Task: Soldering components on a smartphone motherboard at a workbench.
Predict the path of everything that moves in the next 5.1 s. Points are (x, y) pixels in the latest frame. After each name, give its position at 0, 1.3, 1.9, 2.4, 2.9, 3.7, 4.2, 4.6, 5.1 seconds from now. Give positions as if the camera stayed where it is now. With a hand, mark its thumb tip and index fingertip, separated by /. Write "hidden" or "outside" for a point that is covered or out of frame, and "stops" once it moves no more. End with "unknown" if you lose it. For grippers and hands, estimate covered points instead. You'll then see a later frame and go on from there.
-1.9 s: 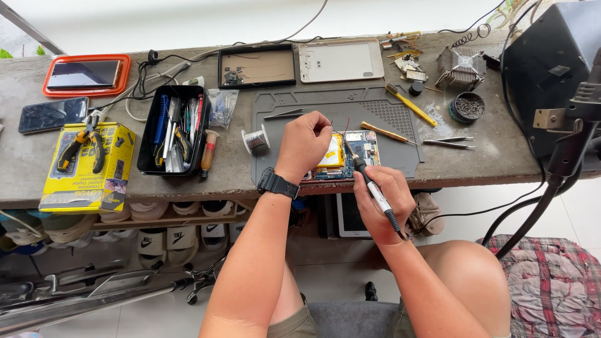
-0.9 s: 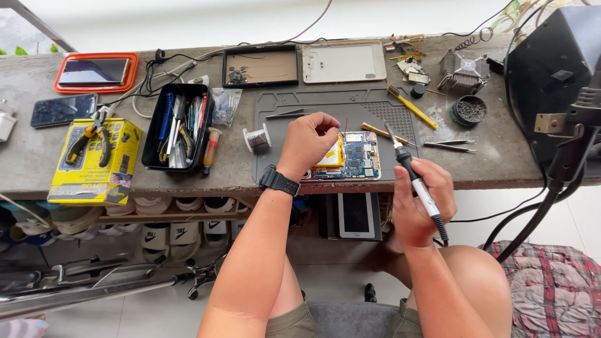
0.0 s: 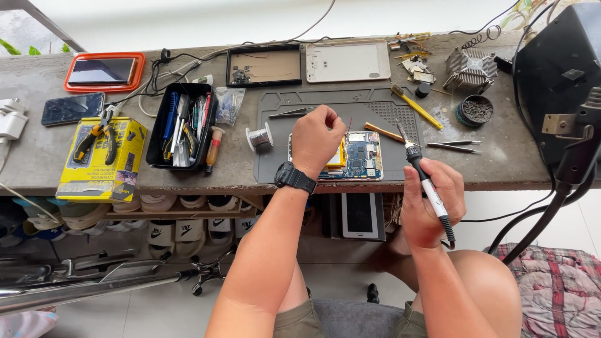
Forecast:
soldering iron with white and black handle: (425, 181) (404, 118) (441, 130) (391, 156) (400, 160) (404, 169) (388, 180) (376, 180) (390, 183)
gold precision screwdriver: (385, 132) (382, 130) (432, 122) (437, 137) stops
left hand: (336, 121)/(337, 123) (301, 161)/(304, 152) (300, 158)/(299, 151) (306, 159)/(301, 149) (308, 151)/(286, 135) (325, 107)/(315, 100) (329, 116)/(323, 104) (333, 125)/(330, 107) (333, 127)/(329, 113)
right hand: (410, 165)/(424, 162) (393, 135)/(388, 121) (434, 141)/(426, 131) (369, 167)/(374, 152) (377, 166)/(384, 154) (375, 179)/(384, 168) (355, 195)/(371, 181) (347, 196)/(358, 182) (365, 195)/(371, 180)

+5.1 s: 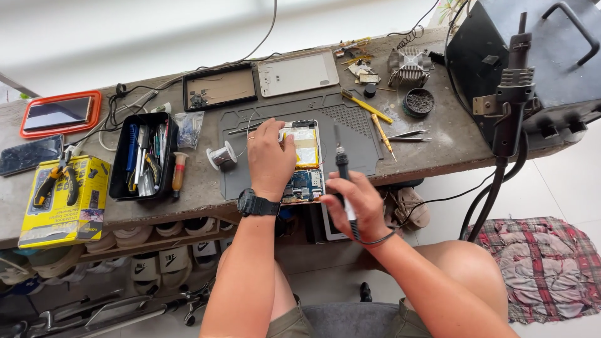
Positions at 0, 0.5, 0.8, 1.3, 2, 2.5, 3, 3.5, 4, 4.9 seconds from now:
soldering iron with white and black handle: (345, 183) (366, 166) (364, 162) (383, 154) (395, 157) (391, 171) (392, 170) (398, 163) (407, 149) (396, 152)
dark metal tweezers: (240, 130) (251, 128) (257, 127) (236, 106) (268, 142) (292, 169) (259, 177) (281, 193) (277, 177) (291, 160)
left hand: (289, 137)/(284, 124) (241, 129)/(247, 115) (245, 132)/(249, 128) (237, 113)/(234, 107) (266, 154)/(264, 150) (286, 163)/(291, 168) (264, 184)/(259, 202) (290, 194)/(291, 209) (288, 179)/(289, 182) (294, 164)/(298, 161)
right hand: (323, 198)/(327, 183) (355, 160)/(360, 148) (350, 159)/(357, 145) (366, 151)/(371, 142) (384, 151)/(386, 146) (383, 167)/(383, 164) (382, 165)/(381, 164) (387, 159)/(391, 159) (399, 145)/(403, 145) (386, 148)/(390, 149)

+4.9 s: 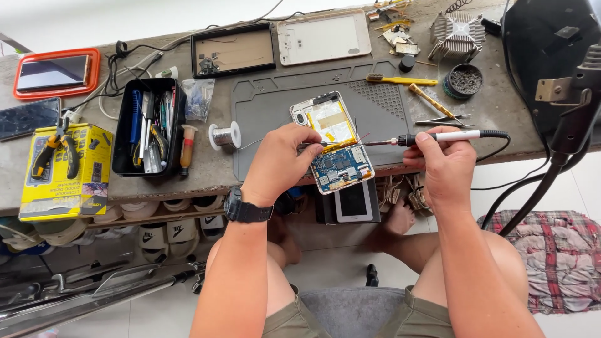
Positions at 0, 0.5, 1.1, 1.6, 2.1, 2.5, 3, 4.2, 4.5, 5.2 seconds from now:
dark metal tweezers: (319, 145) (318, 143) (322, 143) (335, 145) stops
left hand: (317, 146)/(322, 143) (322, 142)/(326, 141) (324, 142)/(327, 141) (331, 145)/(333, 142) (333, 144)/(335, 141) (334, 144)/(336, 141) (334, 142)/(337, 140) stops

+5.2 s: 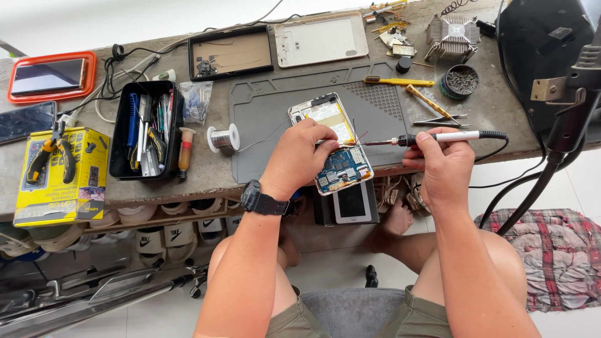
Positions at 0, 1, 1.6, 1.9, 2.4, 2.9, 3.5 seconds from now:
dark metal tweezers: (336, 144) (335, 142) (319, 141) (336, 144) stops
left hand: (334, 140)/(337, 142) (335, 136)/(342, 131) (325, 142)/(326, 140) (331, 140)/(333, 141) stops

